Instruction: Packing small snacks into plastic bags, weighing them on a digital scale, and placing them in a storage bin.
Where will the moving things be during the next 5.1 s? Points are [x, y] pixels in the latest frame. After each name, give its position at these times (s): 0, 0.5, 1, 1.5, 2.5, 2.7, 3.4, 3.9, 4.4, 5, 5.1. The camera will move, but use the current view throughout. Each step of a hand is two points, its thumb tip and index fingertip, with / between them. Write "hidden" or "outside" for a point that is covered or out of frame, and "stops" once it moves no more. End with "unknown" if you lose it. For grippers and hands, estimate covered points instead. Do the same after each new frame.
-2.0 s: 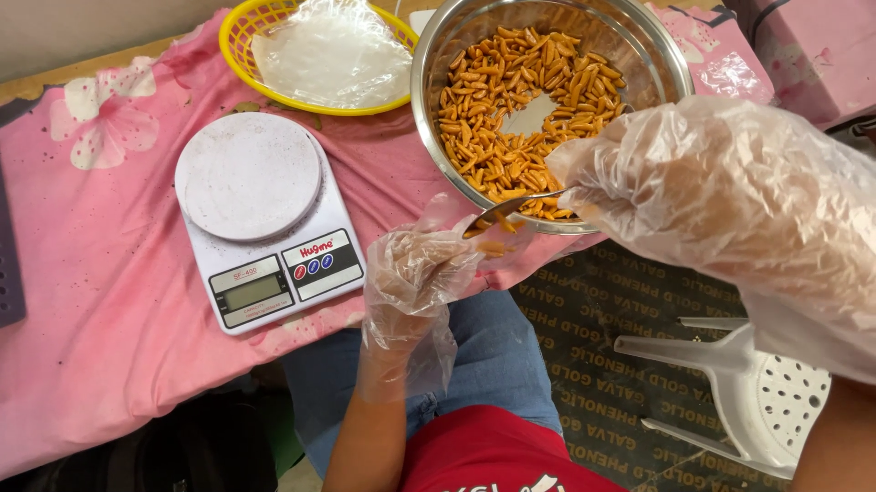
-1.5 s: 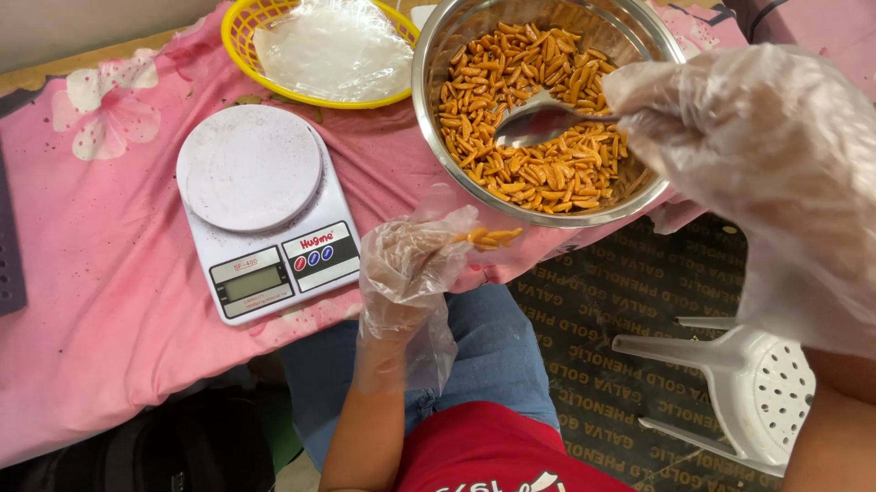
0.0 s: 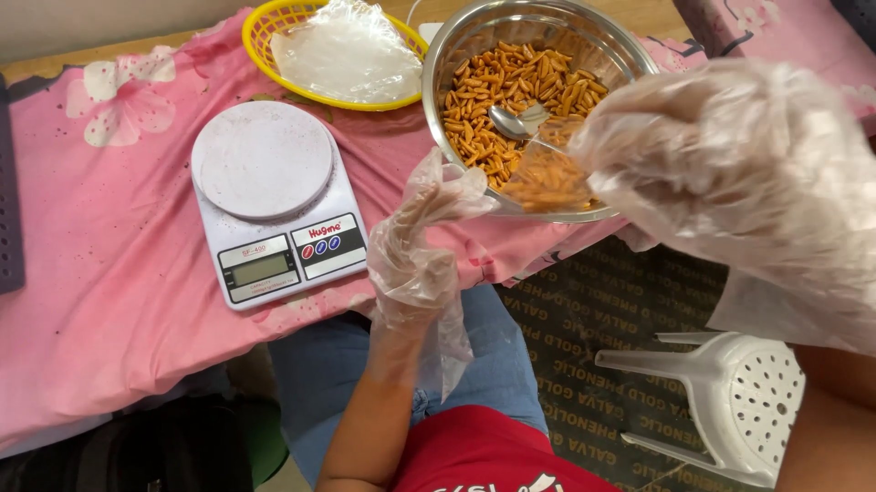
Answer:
metal spoon: [524, 131] [524, 131] [524, 131] [524, 131] [524, 131] [524, 131] [526, 142] [525, 69] [596, 91] [543, 127] [575, 116]
small clear plastic bag of snacks: [541, 178] [518, 238] [510, 238] [504, 233] [484, 234] [497, 234] [482, 233] [486, 232] stops
left hand: [457, 249]/[432, 186] [539, 260]/[542, 235] [517, 259]/[525, 247] [512, 254]/[514, 240] [499, 244]/[502, 235] [505, 250]/[511, 231] [484, 249]/[488, 223] [487, 252]/[490, 220] [485, 250]/[489, 222] [490, 251]/[494, 223] [490, 250]/[494, 228]
right hand: [613, 182]/[597, 168] [569, 224]/[552, 205] [549, 242]/[542, 232] [544, 237]/[541, 225] [519, 232]/[513, 201] [543, 211]/[534, 177] [564, 158]/[571, 157] [572, 69]/[546, 63] [573, 104]/[604, 122] [594, 113]/[599, 115] [630, 109]/[628, 103]

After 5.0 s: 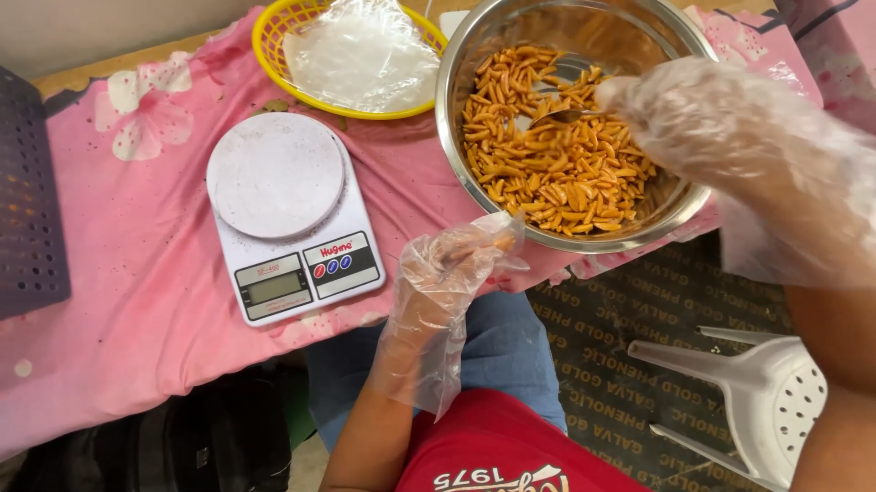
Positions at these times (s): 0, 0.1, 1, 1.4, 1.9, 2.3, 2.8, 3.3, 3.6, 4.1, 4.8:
metal spoon: [567, 116] [604, 105] [546, 159] [591, 78] [599, 160] [590, 192] [586, 138] [605, 105] [606, 139] [580, 150] [584, 144]
left hand: [494, 264]/[501, 232] [493, 264]/[501, 238] [491, 261]/[501, 233] [493, 263]/[500, 239] [494, 263]/[503, 234] [496, 261]/[503, 230] [491, 263]/[498, 241] [497, 264]/[503, 241] [496, 265]/[506, 238] [502, 267]/[504, 242] [513, 278]/[509, 237]
right hand: [628, 99]/[636, 99] [672, 95]/[672, 87] [610, 135]/[621, 153] [658, 119]/[640, 93] [644, 150]/[646, 171] [661, 173]/[665, 177] [645, 149]/[646, 147] [639, 116]/[640, 110] [651, 121]/[667, 148] [623, 158]/[621, 159] [640, 144]/[649, 156]

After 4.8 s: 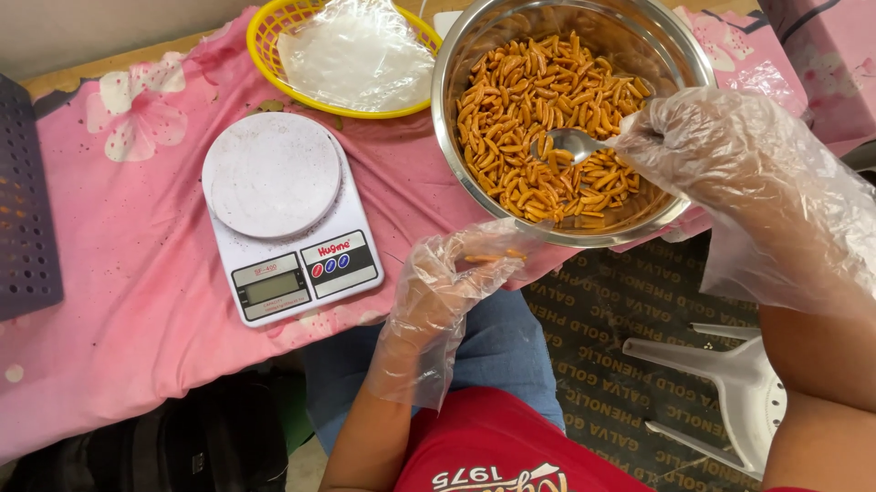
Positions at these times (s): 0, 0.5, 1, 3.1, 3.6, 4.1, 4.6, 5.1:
metal spoon: [580, 144] [574, 147] [563, 154] hidden [552, 158] [560, 142] [586, 119] [586, 119]
small clear plastic bag of snacks: [504, 253] [503, 255] [501, 256] [505, 254] [498, 253] [499, 254] [499, 277] [517, 384]
left hand: [512, 277]/[507, 236] [512, 278]/[506, 235] [506, 281]/[521, 244] [515, 268]/[510, 248] [510, 273]/[510, 244] [504, 283]/[510, 240] [512, 304]/[518, 263] [522, 399]/[495, 331]
right hand: [636, 143]/[644, 155] [612, 144]/[641, 147] [601, 150]/[635, 155] unknown

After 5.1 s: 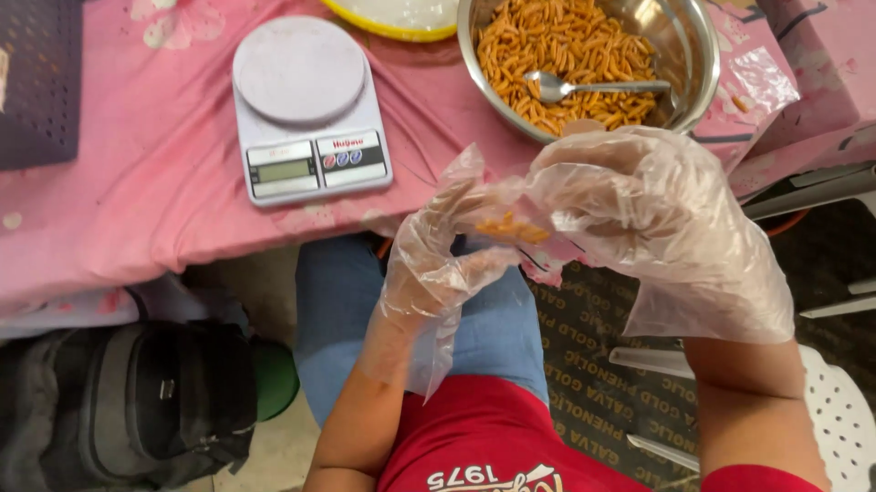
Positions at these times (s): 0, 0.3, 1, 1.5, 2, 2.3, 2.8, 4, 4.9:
metal spoon: [586, 87] [586, 87] [586, 87] [586, 87] [586, 87] [586, 87] [586, 87] [561, 87] [564, 67]
small clear plastic bag of snacks: [511, 223] [501, 273] [498, 207] [451, 107] [451, 108] [455, 116] [465, 94] [502, 112] [511, 122]
left hand: [512, 266]/[493, 188] [513, 296]/[523, 270] [468, 214]/[476, 200] [473, 131]/[481, 105] [484, 138]/[483, 112] [484, 145]/[492, 126] [491, 119]/[489, 119] [509, 127]/[518, 109] [514, 137]/[525, 122]
right hand: [543, 235]/[535, 204] [526, 290]/[525, 254] [516, 217]/[505, 180] [472, 109]/[463, 62] [465, 118]/[466, 76] [465, 106]/[468, 74] [485, 111]/[481, 71] [589, 80]/[588, 73] [594, 57]/[604, 66]

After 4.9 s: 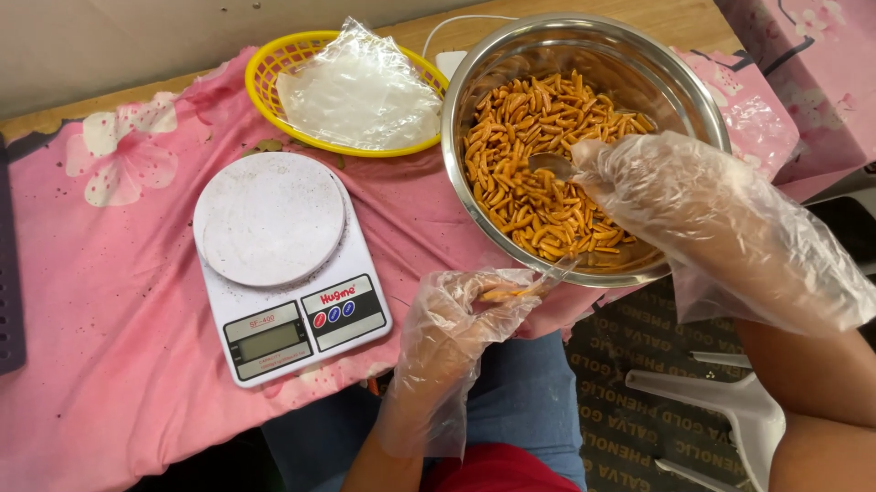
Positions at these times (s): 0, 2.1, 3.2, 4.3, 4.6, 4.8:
metal spoon: [558, 168] [583, 256] [562, 252] [564, 179] [571, 168] [590, 165]
right hand: [597, 172]/[606, 171] [672, 255]/[650, 222] [637, 242]/[632, 217] [596, 185]/[597, 186] [604, 171]/[612, 188] [631, 171]/[641, 166]

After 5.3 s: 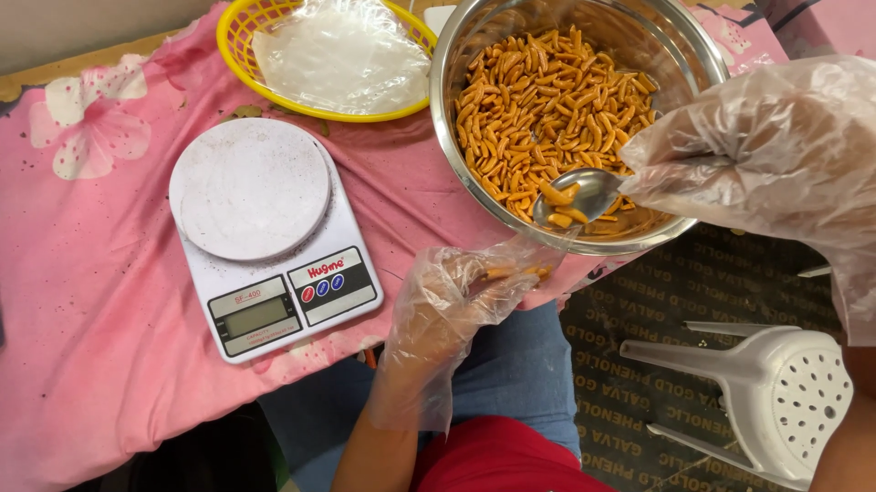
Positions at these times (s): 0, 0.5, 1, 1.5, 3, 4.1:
metal spoon: [589, 193] [577, 201] [579, 139] [541, 149] stops
small clear plastic bag of snacks: [521, 267] [524, 261] [527, 269] [515, 271] [196, 159] [227, 195]
left hand: [517, 293]/[516, 269] [520, 290]/[533, 264] [515, 303]/[501, 269] [508, 296]/[484, 256] [85, 170]/[99, 149] [213, 186]/[192, 227]
right hand: [646, 187]/[652, 152] [641, 189]/[641, 160] [640, 131]/[634, 104] [574, 309]/[558, 257] [328, 341]/[282, 294] [327, 323]/[296, 247]

